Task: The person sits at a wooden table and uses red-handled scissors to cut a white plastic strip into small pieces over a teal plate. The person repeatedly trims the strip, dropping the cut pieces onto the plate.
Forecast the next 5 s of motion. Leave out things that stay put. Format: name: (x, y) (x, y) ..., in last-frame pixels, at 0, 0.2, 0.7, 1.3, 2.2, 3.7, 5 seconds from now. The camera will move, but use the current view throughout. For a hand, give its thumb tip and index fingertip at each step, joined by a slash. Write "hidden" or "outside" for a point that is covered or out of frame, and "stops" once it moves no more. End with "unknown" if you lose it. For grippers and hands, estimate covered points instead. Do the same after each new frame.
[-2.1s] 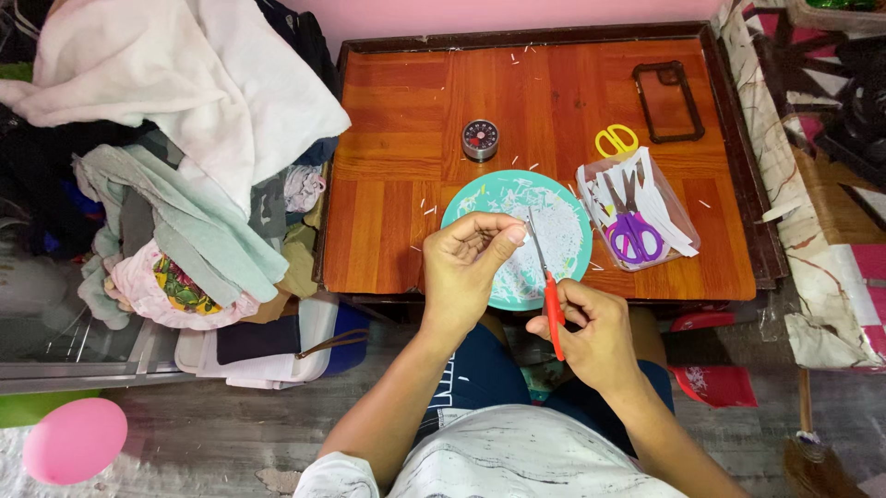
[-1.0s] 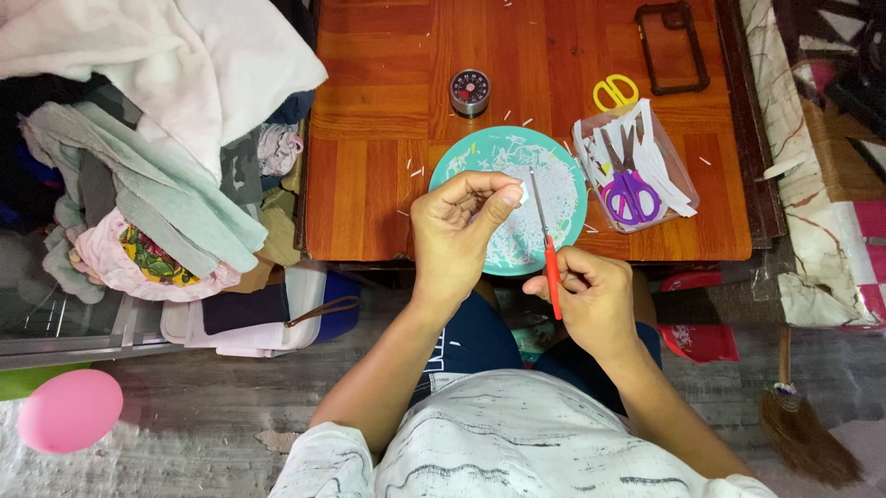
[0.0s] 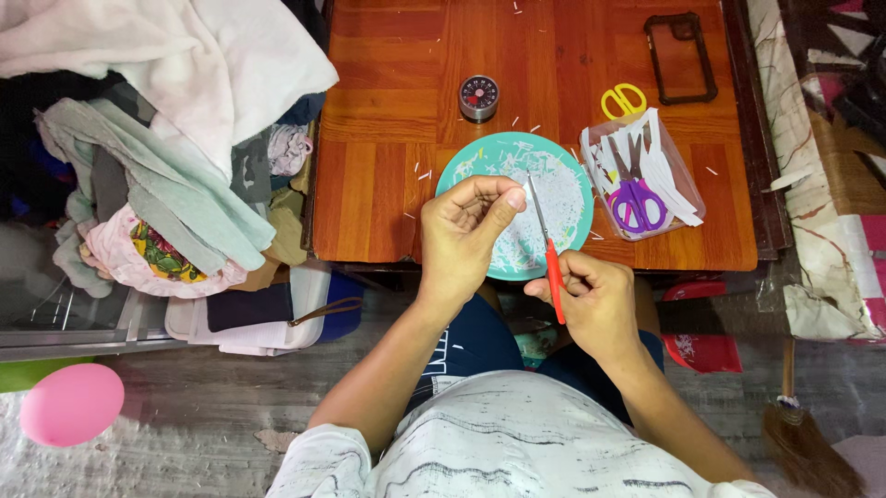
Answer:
white plastic strip: (525, 195) (523, 193) (526, 197) (526, 205) (502, 204) (530, 192) (532, 194)
left hand: (518, 197)/(520, 190) (516, 194)/(519, 189) (519, 199)/(522, 194) (522, 203)/(523, 197) (497, 208)/(493, 196) (520, 201)/(522, 194) (523, 201)/(525, 196)
right hand: (528, 285)/(556, 294) (530, 284)/(556, 296) (526, 295)/(555, 296) (523, 291)/(552, 299) (535, 263)/(557, 283) (533, 288)/(555, 286) (534, 279)/(557, 285)

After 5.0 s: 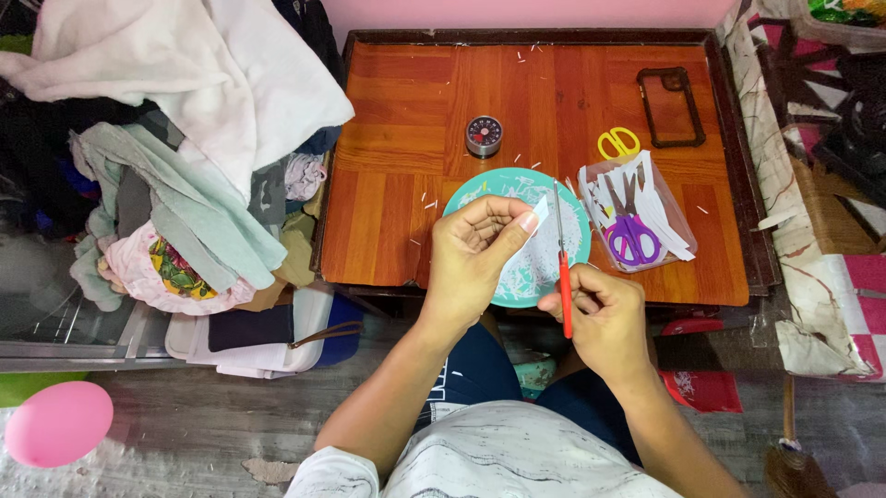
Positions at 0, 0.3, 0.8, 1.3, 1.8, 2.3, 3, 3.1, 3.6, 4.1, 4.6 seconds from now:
red-handled scissors: (562, 260) (555, 266) (555, 268) (555, 269) (557, 267) (553, 271) (555, 269) (556, 268) (554, 270) stops
white plastic strip: (537, 216) (534, 220) (533, 221) (533, 221) (532, 222) (529, 225) (530, 230) stops
right hand: (537, 297)/(559, 304) (533, 311)/(562, 308) (529, 313)/(557, 310) (531, 316)/(562, 313) (536, 308)/(560, 311) (531, 312)/(552, 312) (532, 314)/(559, 310) (532, 309)/(561, 311) (531, 316)/(560, 313) stops

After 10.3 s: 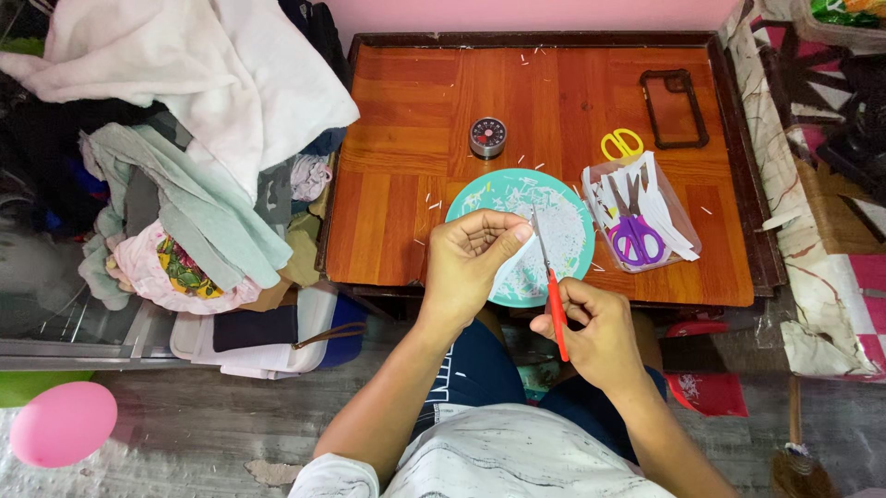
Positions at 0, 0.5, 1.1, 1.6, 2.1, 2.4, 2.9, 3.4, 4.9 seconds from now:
right hand: (529, 324)/(558, 320) (529, 320)/(557, 321) (528, 325)/(559, 325) (539, 313)/(563, 324) (530, 321)/(557, 323) (541, 310)/(557, 323) (528, 325)/(558, 325) (530, 329)/(557, 330) (539, 317)/(560, 316)

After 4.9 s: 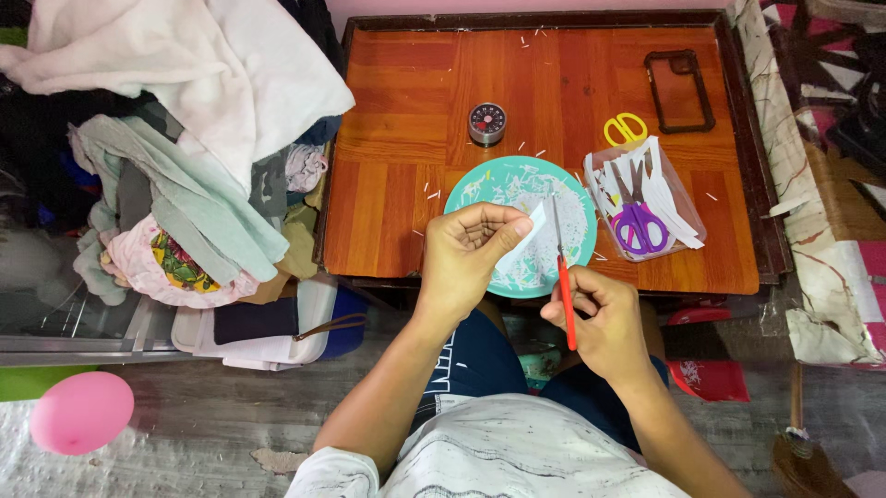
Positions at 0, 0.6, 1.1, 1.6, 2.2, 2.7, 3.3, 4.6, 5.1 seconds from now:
red-handled scissors: (561, 264) (557, 264) (553, 272) stops
right hand: (537, 308)/(559, 307) (536, 304)/(558, 309) (528, 317)/(556, 311) (528, 320)/(556, 315) (527, 324)/(559, 321) (535, 312)/(565, 321) (531, 317)/(557, 312) (536, 308)/(556, 315) (529, 314)/(555, 315)

